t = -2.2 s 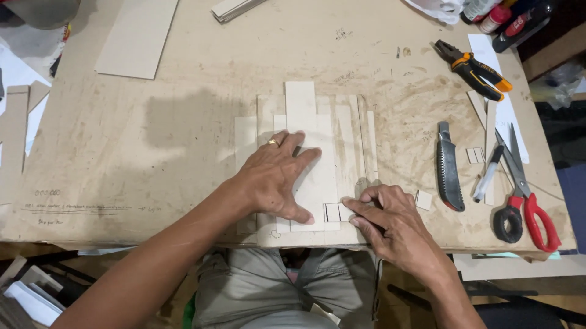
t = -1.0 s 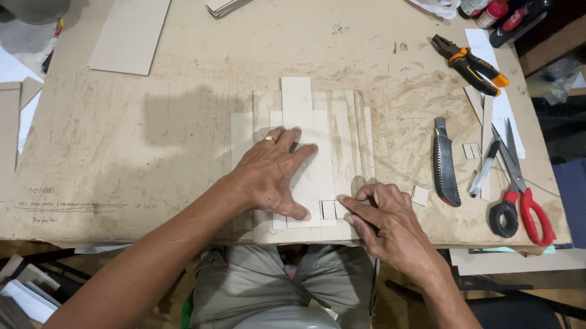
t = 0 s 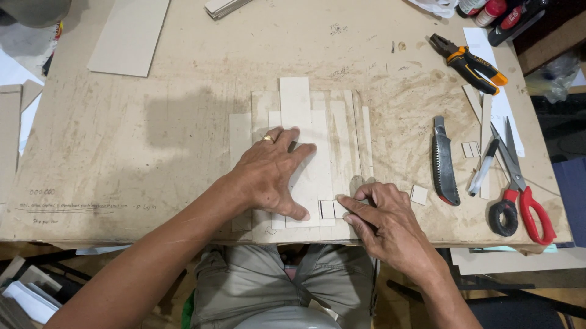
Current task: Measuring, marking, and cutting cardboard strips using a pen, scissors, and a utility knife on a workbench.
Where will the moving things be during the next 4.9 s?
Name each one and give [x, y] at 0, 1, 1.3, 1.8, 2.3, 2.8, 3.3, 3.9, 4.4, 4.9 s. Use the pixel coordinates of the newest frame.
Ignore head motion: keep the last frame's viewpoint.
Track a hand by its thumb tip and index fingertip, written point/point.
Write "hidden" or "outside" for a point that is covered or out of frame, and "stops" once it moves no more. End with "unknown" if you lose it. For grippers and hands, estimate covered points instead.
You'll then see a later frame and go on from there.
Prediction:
small marked cardboard measuring strip: [342, 209] [342, 211] [366, 158] [353, 132] [332, 118] [332, 117] [333, 117] [354, 94] [379, 95] [379, 95]
black and grey utility knife: [443, 164] [443, 164] [443, 164] [443, 164] [443, 164] [443, 164] [443, 164] [443, 164] [437, 154] [371, 187]
left hand: [304, 222]/[313, 150] [304, 222]/[307, 141] [304, 221]/[307, 138] [305, 222]/[308, 135] [304, 221]/[308, 133] [303, 222]/[309, 135] [304, 226]/[312, 135] [305, 226]/[308, 130] stops
right hand: [349, 220]/[337, 199] [348, 221]/[337, 200] [370, 170]/[367, 151] [360, 141]/[353, 123] [338, 125]/[329, 114] [339, 124]/[330, 112] [339, 124]/[330, 113] [361, 106]/[357, 89] [437, 171]/[448, 149] [367, 193]/[372, 176]

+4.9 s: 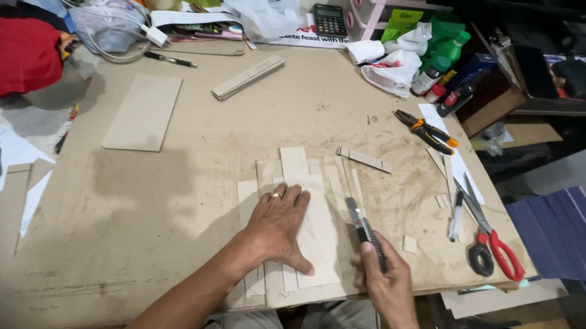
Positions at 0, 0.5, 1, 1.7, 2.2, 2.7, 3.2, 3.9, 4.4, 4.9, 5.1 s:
black and grey utility knife: [368, 239] [359, 226] [324, 205] [316, 197] [329, 263] [340, 317] [342, 232] [318, 201] [319, 212] [339, 308] [342, 318]
right hand: [367, 246]/[367, 229] [353, 234]/[356, 214] [326, 213]/[327, 186] [319, 207]/[319, 182] [330, 282]/[331, 247] outside/[344, 309] [344, 251]/[345, 220] [321, 214]/[321, 186] [325, 225]/[320, 202] outside/[343, 299] outside/[345, 308]

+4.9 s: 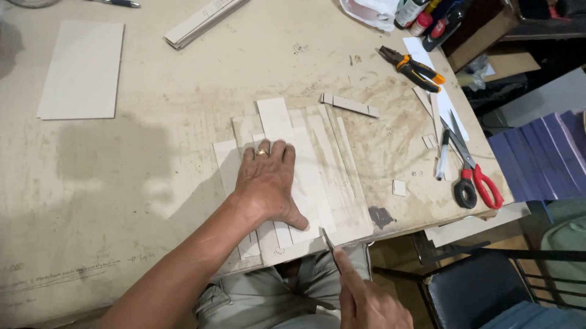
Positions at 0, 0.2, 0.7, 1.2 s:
black and grey utility knife: [333, 255] [336, 264] [326, 178] [303, 153]
right hand: [341, 286]/[336, 247] [343, 291]/[338, 254] [331, 196]/[329, 164] [308, 166]/[306, 139]

